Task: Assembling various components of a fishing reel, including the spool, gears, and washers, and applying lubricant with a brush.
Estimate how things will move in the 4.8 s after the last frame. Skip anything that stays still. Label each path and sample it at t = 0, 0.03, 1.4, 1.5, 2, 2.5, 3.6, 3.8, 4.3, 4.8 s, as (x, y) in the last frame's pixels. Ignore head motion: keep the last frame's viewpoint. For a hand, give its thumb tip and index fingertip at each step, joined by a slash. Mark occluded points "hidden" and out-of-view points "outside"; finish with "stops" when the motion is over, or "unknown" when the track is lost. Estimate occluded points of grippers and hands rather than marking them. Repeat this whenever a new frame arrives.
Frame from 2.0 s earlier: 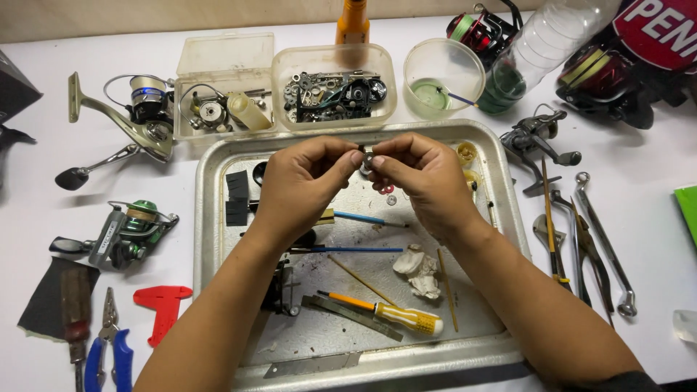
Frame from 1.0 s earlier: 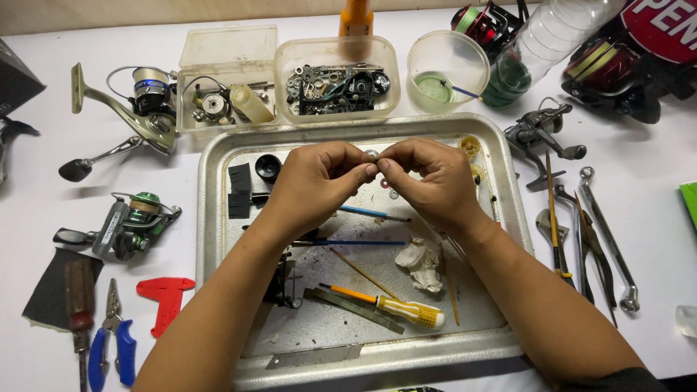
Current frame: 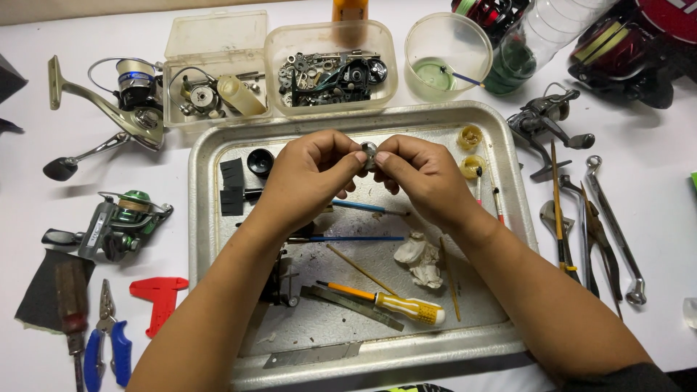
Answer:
left hand: (359, 159)/(367, 158) (359, 159)/(367, 159) (361, 165)/(368, 170) (363, 165)/(372, 172) (363, 165)/(370, 172) (364, 161)/(371, 169) (363, 167)/(362, 178) (365, 169)/(363, 179) (361, 159)/(359, 163) (358, 161)/(362, 160)
right hand: (380, 155)/(371, 169) (380, 156)/(371, 169) (377, 157)/(378, 184) (378, 159)/(382, 187) (378, 162)/(382, 190) (381, 158)/(381, 185) (386, 158)/(381, 183) (377, 166)/(381, 192) (367, 161)/(362, 151) (378, 148)/(373, 145)

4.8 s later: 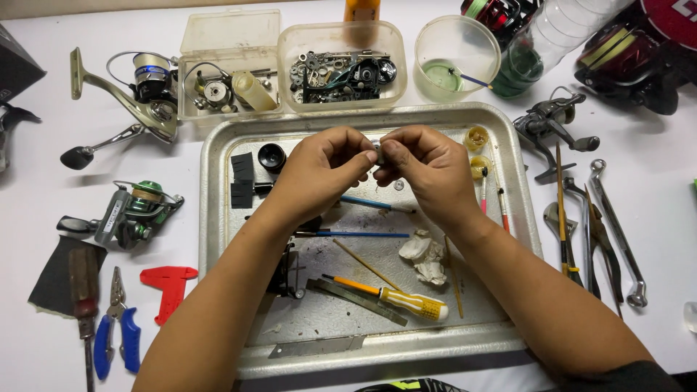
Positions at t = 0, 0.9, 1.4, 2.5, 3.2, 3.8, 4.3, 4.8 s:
left hand: (368, 157)/(371, 156) (368, 152)/(375, 162) (369, 153)/(374, 164) (371, 155)/(379, 175) (371, 158)/(378, 162) stops
right hand: (387, 145)/(383, 142) (383, 149)/(379, 143) (383, 151)/(377, 147) (383, 158)/(380, 140) (384, 156)/(382, 147) (385, 160)/(382, 153) (384, 165)/(382, 158) (383, 167)/(379, 155)

